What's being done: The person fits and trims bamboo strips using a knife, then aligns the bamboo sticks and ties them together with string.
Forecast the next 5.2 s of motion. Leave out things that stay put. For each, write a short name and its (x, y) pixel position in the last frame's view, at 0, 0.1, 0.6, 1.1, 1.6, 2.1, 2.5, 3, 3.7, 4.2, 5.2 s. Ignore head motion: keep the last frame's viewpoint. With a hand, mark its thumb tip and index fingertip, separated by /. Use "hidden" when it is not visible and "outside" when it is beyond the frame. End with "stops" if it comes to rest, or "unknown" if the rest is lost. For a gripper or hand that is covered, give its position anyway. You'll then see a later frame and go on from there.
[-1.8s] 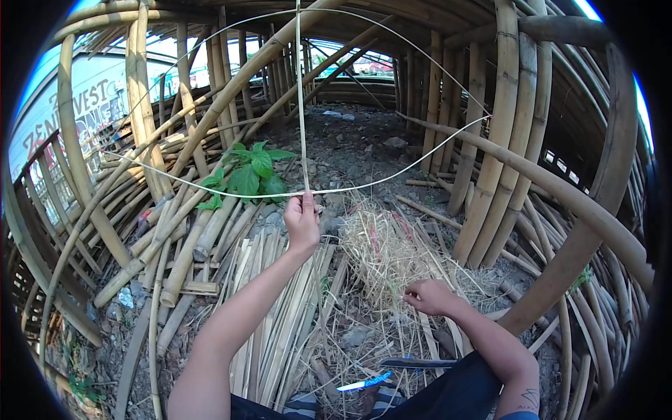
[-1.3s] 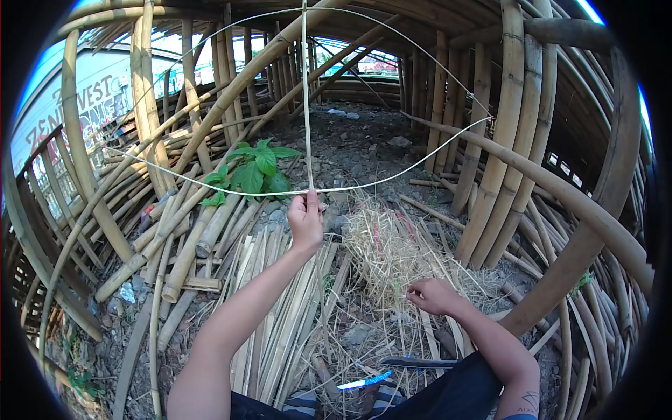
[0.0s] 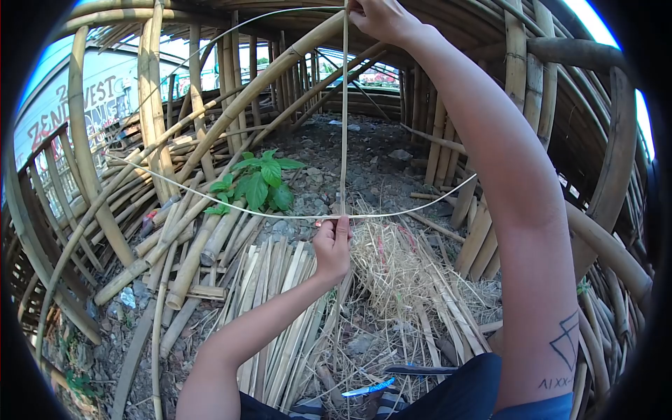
right hand: (357, 8)/(359, 8) (356, 8)/(358, 8) (356, 9)/(359, 11) (357, 11)/(356, 10) (464, 131)/(462, 118) (399, 240)/(391, 241) (368, 217)/(358, 218) stops

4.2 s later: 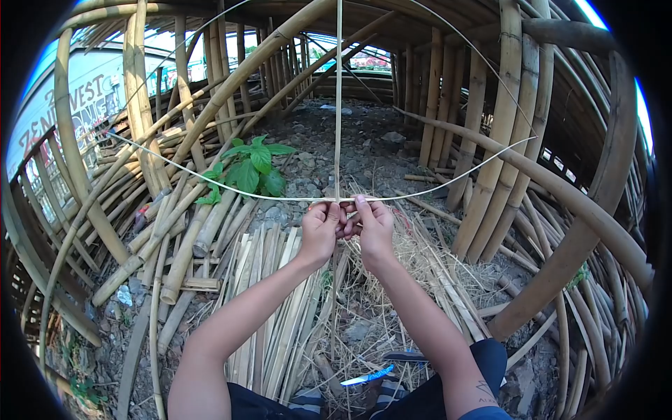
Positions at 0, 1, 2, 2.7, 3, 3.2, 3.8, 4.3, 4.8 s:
bamboo kite frame (straight stick with bowed strips): (338, 115) (338, 116) (338, 119) (339, 118) (337, 117) (334, 116) (324, 37) (334, 212) (362, 251)
left hand: (335, 202)/(343, 216) (332, 199)/(343, 216) (336, 201)/(344, 214) (339, 200)/(345, 212) (338, 198)/(343, 209) (335, 197)/(342, 207) (305, 92)/(311, 112) (272, 291)/(270, 299) (283, 318)/(281, 325)
right hand: (362, 197)/(352, 201) (360, 196)/(351, 201) (365, 196)/(357, 208) (367, 198)/(359, 209) (366, 199)/(356, 210) (369, 209)/(360, 218) (471, 207)/(460, 208) (451, 193)/(462, 182) (430, 192)/(425, 196)

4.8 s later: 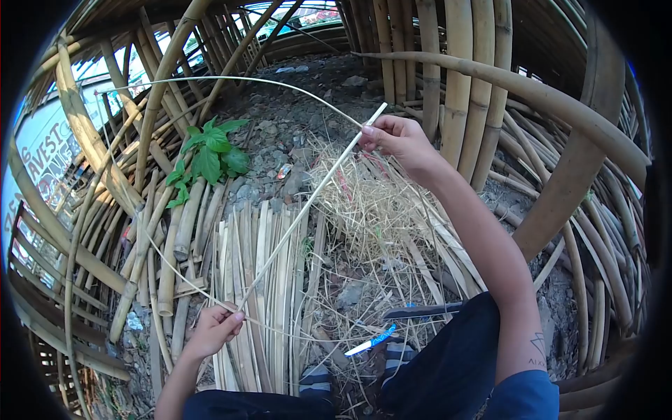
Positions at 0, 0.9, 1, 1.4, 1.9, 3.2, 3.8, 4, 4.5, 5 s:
bamboo kite frame (straight stick with bowed strips): (296, 223) (301, 232) (298, 237) (292, 265) (286, 267) (198, 236) (206, 241) (212, 235) (210, 243) (209, 243)
left hand: (239, 314)/(242, 321) (243, 323)/(245, 328) (243, 326)/(246, 327) (222, 336)/(206, 339) (343, 181)/(348, 191) (241, 191)/(239, 201) (235, 207)/(232, 218) (243, 201)/(238, 210) (238, 215)/(235, 225) (237, 219)/(233, 228)
right hand: (364, 129)/(362, 135) (363, 137)/(365, 145) (361, 143)/(363, 151) (345, 180)/(346, 186) (343, 180)/(348, 187) (381, 231)/(385, 232) (383, 207)/(403, 197) (346, 213)/(361, 198) (319, 271)/(313, 251) (386, 249)/(390, 248)

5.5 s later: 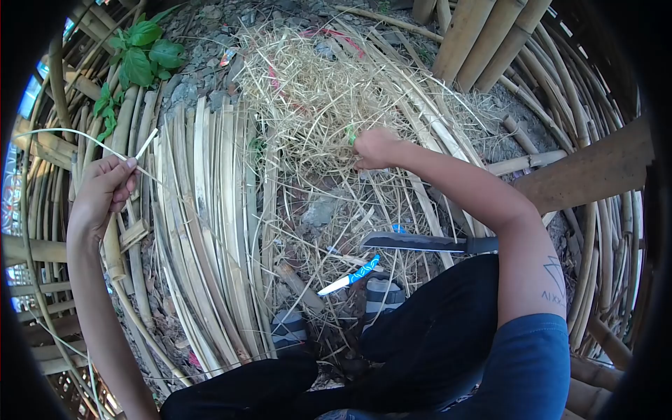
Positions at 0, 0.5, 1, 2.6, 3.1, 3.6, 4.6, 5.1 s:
bamboo kite frame (straight stick with bowed strips): (90, 232) (87, 239) (88, 243) hidden hidden hidden (123, 409) outside
piece of red plastic string: hidden (391, 98) (464, 35) hidden hidden hidden (201, 375) (214, 392)
right hand: (364, 160)/(368, 156) (379, 58)/(386, 67) (469, 21)/(465, 34) unknown

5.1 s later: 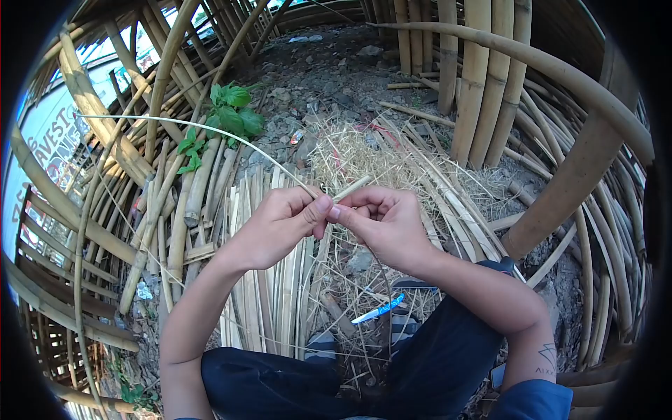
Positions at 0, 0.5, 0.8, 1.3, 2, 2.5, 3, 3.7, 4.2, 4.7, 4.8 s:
bamboo kite frame (straight stick with bowed strips): (262, 245) (261, 241) (264, 238) (268, 235) (281, 241) (269, 238) (269, 243) (271, 239) (273, 242) (268, 236) (268, 237)
piece of red plastic string: (330, 212) (333, 210) (335, 207) (339, 199) (334, 198) (339, 200) (339, 206) (345, 194) (339, 182) (349, 200) (358, 219)
left hand: (328, 196)/(330, 222) (327, 192)/(330, 225) (330, 190)/(337, 221) (334, 208)/(335, 212) (313, 187)/(333, 197) (336, 194)/(338, 199) (333, 194)/(333, 200) (338, 193)/(340, 198) (344, 191)/(346, 199) (338, 187)/(339, 196) (333, 183)/(334, 193)
right hand: (335, 210)/(337, 214) (342, 214)/(340, 216) (340, 208)/(338, 209) (346, 194)/(344, 197) (350, 201)/(346, 200) (351, 202)/(345, 200) (352, 206)/(349, 205) (359, 185)/(370, 184) (346, 173)/(365, 181) (373, 188)/(382, 198) (379, 209)/(387, 218)

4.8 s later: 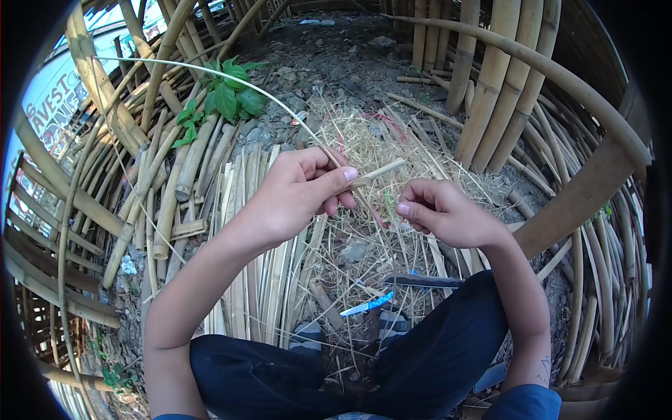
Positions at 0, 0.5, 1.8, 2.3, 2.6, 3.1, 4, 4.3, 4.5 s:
bamboo kite frame (straight stick with bowed strips): (273, 224) (277, 216) (281, 223) (282, 228) (287, 227) (268, 220) (274, 227) (266, 228) (280, 230)
piece of red plastic string: (374, 212) (358, 177) (360, 180) (360, 183) (370, 182) (346, 166) (367, 192) (359, 190) (371, 193)
left hand: (354, 170)/(352, 182) (358, 163)/(353, 174) (361, 171)/(361, 177) (363, 178)/(361, 184) (372, 186)/(369, 195) (356, 166)/(358, 179) (361, 167)/(362, 176) (356, 163)/(355, 177) (367, 168)/(365, 181)
right hand: (396, 204)/(402, 214) (395, 173)/(391, 166) (374, 194)/(370, 195) (375, 189)/(372, 189) (378, 163)/(382, 166) (366, 185)/(368, 187) (353, 226)/(362, 228) (387, 225)/(388, 208) (380, 179)/(354, 186)

